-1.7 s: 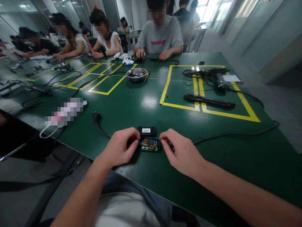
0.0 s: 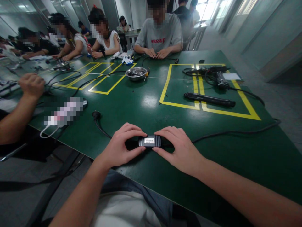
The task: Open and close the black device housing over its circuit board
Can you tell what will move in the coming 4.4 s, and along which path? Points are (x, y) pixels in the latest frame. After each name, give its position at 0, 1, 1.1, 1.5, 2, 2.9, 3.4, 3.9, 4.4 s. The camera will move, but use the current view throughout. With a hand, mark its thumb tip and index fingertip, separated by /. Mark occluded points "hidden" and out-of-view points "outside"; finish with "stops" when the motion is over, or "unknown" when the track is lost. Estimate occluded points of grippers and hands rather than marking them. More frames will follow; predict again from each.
black housing cover with white label: (150, 141) (149, 142) (148, 138) (148, 132) (148, 132) (144, 128) (149, 143) (145, 130) (146, 132)
left hand: (145, 147)/(147, 137) (145, 146)/(146, 139) (143, 142)/(143, 135) (139, 135)/(140, 136) (138, 142)/(138, 145) (138, 133)/(141, 127) (142, 146)/(147, 140) (139, 136)/(138, 132) (138, 144)/(138, 146)
right hand: (154, 146)/(152, 138) (153, 148)/(152, 138) (155, 147)/(154, 133) (161, 145)/(160, 146) (159, 144)/(159, 144) (162, 144)/(158, 133) (156, 149)/(153, 141) (159, 148)/(157, 136) (160, 145)/(159, 145)

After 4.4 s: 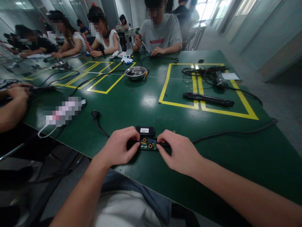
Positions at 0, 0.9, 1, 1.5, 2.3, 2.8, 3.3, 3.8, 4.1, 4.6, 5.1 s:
black housing cover with white label: (145, 131) (145, 131) (145, 130) (148, 142) (146, 130) (146, 130) (146, 130) (146, 128) (145, 127) (143, 127) (148, 142)
left hand: (137, 144)/(137, 145) (137, 133)/(143, 128) (138, 132)/(142, 127) (142, 145)/(147, 139) (137, 134)/(137, 135) (137, 142)/(136, 144) (134, 141)/(136, 144) (135, 132)/(141, 128) (139, 132)/(139, 128) (138, 131)/(140, 126) (143, 147)/(147, 140)
right hand: (159, 145)/(158, 145) (161, 140)/(157, 139) (161, 140)/(157, 137) (157, 148)/(154, 141) (160, 145)/(157, 144) (158, 143)/(157, 144) (160, 142)/(160, 146) (161, 143)/(160, 146) (161, 142)/(160, 147) (161, 142)/(160, 144) (155, 148)/(154, 141)

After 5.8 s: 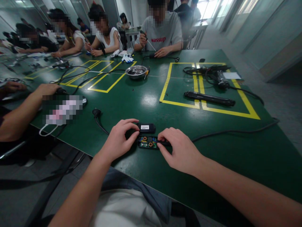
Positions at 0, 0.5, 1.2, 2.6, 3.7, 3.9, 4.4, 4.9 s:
black housing cover with white label: (146, 128) (146, 128) (146, 128) (150, 140) (147, 129) stops
left hand: (137, 132)/(138, 134) (137, 140)/(138, 142) (136, 139)/(138, 142) (144, 143)/(148, 139) (139, 140)/(138, 142) (139, 141)/(138, 144) (138, 137)/(137, 143) (137, 137)/(137, 142)

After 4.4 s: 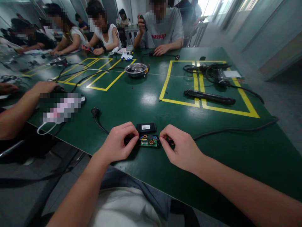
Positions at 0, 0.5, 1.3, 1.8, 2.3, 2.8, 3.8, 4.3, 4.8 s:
black housing cover with white label: (146, 128) (146, 128) (143, 125) (149, 140) (147, 129) (148, 128) (144, 126) (140, 124) (149, 139)
left hand: (137, 136)/(137, 142) (137, 135)/(137, 141) (139, 129)/(141, 124) (145, 144)/(148, 138) (139, 132)/(139, 133) (138, 137)/(137, 141) (138, 129)/(141, 125) (138, 129)/(140, 124) (144, 144)/(150, 139)
right hand: (162, 138)/(161, 142) (162, 138)/(161, 142) (162, 142)/(159, 136) (155, 145)/(154, 139) (160, 143)/(160, 142) (160, 140)/(159, 141) (163, 140)/(158, 132) (162, 143)/(157, 132) (156, 146)/(154, 136)

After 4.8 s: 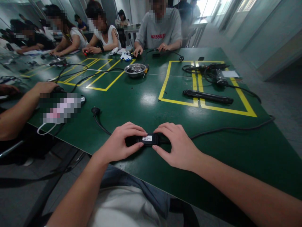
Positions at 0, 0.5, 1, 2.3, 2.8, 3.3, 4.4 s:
black housing cover with white label: (148, 139) (148, 139) (150, 127) (144, 126) (148, 138) (148, 134) (145, 127)
left hand: (144, 143)/(149, 138) (145, 143)/(148, 135) (138, 138)/(139, 138) (137, 128)/(141, 125) (142, 142)/(146, 135) (141, 138)/(142, 130) (138, 138)/(137, 141)
right hand: (155, 145)/(153, 136) (155, 144)/(153, 136) (159, 142)/(158, 142) (161, 138)/(159, 138) (157, 146)/(154, 135) (156, 144)/(155, 133) (159, 141)/(158, 141)

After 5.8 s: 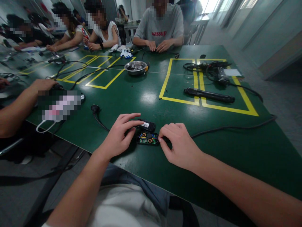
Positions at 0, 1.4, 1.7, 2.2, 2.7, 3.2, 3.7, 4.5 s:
left hand: (135, 128)/(143, 127) (139, 130)/(137, 126) (138, 134)/(139, 132) (138, 138)/(137, 139) (137, 136)/(136, 140) (139, 129)/(148, 125) (140, 133)/(141, 124) (139, 129)/(136, 129)
right hand: (161, 139)/(161, 143) (158, 141)/(157, 132) (159, 140)/(158, 140) (158, 141)/(157, 139) (160, 139)/(159, 140) (160, 139)/(160, 140) (159, 142)/(157, 125) (159, 141)/(158, 135)

